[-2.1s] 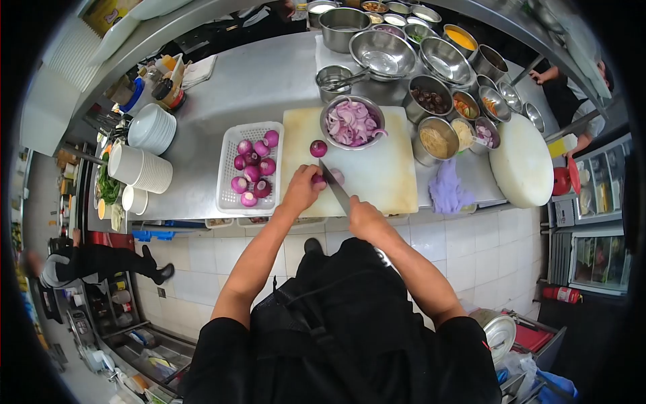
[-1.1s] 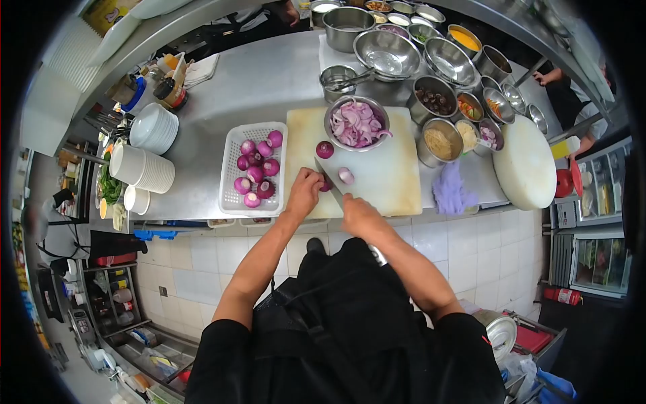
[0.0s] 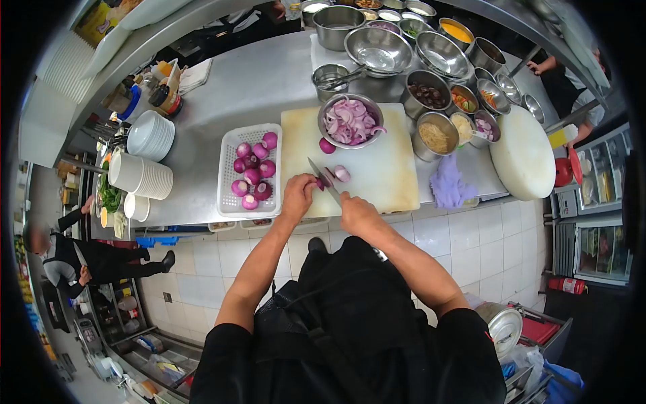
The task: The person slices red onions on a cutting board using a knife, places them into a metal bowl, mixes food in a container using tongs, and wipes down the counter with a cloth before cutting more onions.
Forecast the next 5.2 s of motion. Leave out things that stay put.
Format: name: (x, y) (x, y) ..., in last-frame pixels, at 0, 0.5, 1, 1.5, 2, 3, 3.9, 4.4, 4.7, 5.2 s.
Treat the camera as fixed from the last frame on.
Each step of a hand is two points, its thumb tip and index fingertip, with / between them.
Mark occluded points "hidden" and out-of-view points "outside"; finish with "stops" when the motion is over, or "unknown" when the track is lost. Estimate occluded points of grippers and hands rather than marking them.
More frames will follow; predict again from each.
large kitchen knife with metal handle: (328, 185) (326, 184) (325, 185) (328, 202) (341, 196) (325, 185) (335, 187) (326, 187) stops
red onion half: (341, 174) (341, 174) (341, 174) (341, 170) (315, 162) (318, 185) (312, 185) (321, 188) stops
left hand: (313, 184)/(314, 182) (312, 182)/(314, 181) (312, 183)/(313, 181) (340, 169)/(342, 159) (316, 155)/(319, 150) (313, 184)/(315, 180) (313, 186)/(313, 183) stops

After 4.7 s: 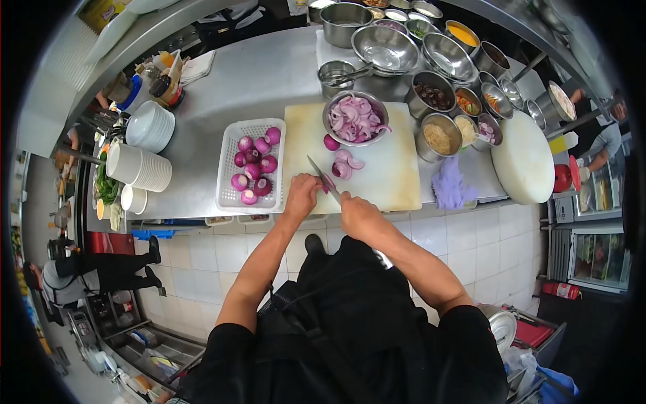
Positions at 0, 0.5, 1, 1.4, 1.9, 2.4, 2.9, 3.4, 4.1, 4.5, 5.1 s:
large kitchen knife with metal handle: (327, 183) (327, 185) (376, 190) (421, 196) (358, 213) (370, 165) (392, 206) (366, 200) (337, 190) (346, 191) (334, 181)
peeled red onion: (331, 141) (331, 141) (331, 141) (331, 141) (331, 141) (331, 141) (331, 141) (323, 167) (321, 177) stops
bunch of red onion slices: (345, 165) (345, 165) (356, 165) (355, 167) (354, 178) (377, 116) hidden hidden hidden hidden hidden
left hand: (318, 186)/(320, 185) (317, 185)/(318, 183) (358, 208)/(359, 171) (358, 193)/(355, 155) (362, 183)/(355, 164) (371, 109)/(367, 102) (334, 109)/(327, 97) (329, 174)/(323, 156) (321, 185)/(319, 173) (326, 182)/(324, 168) (319, 176)/(321, 172)
right hand: (349, 211)/(348, 202) (351, 209)/(348, 201) (384, 209)/(381, 198) (427, 209)/(426, 214) (361, 213)/(362, 218) (377, 172)/(378, 182) (403, 225)/(401, 229) (376, 219)/(380, 218) (359, 222)/(359, 214) (361, 212)/(362, 204) (353, 212)/(352, 204)

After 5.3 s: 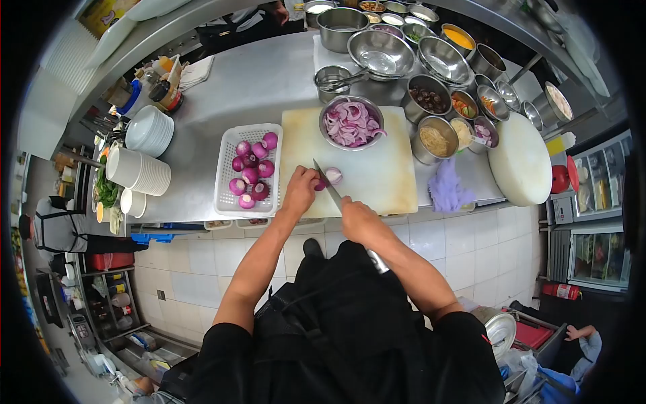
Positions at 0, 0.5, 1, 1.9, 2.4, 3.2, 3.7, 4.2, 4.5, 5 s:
large kitchen knife with metal handle: (330, 186) (329, 187) (334, 182) (327, 186) (330, 187) (339, 196) (333, 187) (328, 187) stops
red onion half: (333, 175) (333, 175) (333, 175) (333, 175) (333, 175) (321, 170) (316, 185) stops
left hand: (315, 181)/(317, 177) (313, 183)/(315, 179) (313, 182)/(314, 179) (314, 184)/(315, 182) (312, 184)/(313, 181) (324, 176)/(322, 162) (317, 185)/(317, 179) stops

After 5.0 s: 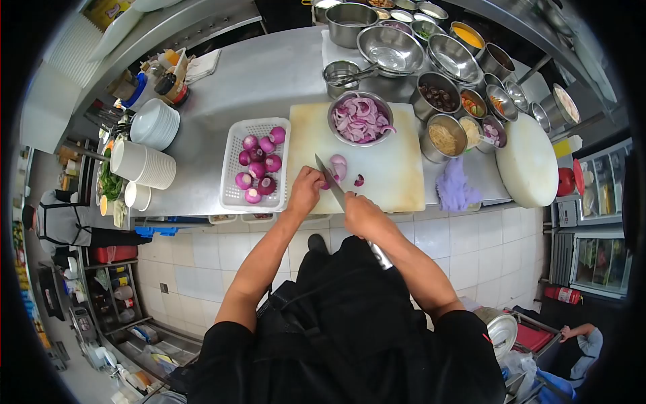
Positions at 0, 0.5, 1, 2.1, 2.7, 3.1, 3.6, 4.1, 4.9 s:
large kitchen knife with metal handle: (333, 184) (337, 183) (333, 181) (365, 176) (403, 202) (360, 220) (368, 164) (422, 164) (405, 138)
bunch of red onion slices: (338, 168) (338, 168) (338, 168) (346, 173) (357, 172) (365, 175) (385, 110) hidden hidden
left hand: (321, 181)/(322, 179) (324, 180)/(324, 177) (320, 179)/(321, 178) (336, 191)/(325, 167) (357, 196)/(354, 156) (370, 193)/(364, 169) (375, 115)/(373, 102) (386, 118)/(380, 98) (377, 113)/(368, 91)
right hand: (353, 211)/(352, 202) (355, 208)/(356, 199) (353, 207)/(352, 198) (383, 202)/(379, 186) (418, 227)/(418, 227) (371, 223)/(368, 227) (375, 168)/(379, 180) (430, 195)/(430, 191) (384, 131)/(394, 123)

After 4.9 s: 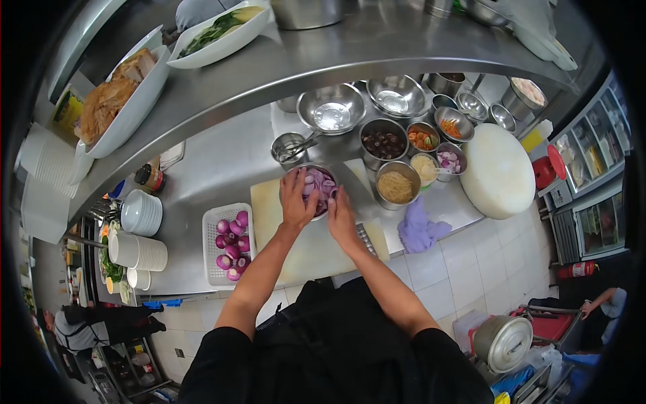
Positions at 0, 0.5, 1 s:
left hand: (317, 188)/(305, 169) (291, 178)/(295, 165) (282, 175)/(288, 163)
right hand: (330, 201)/(340, 189) (300, 183)/(305, 166) (298, 198)/(297, 174)

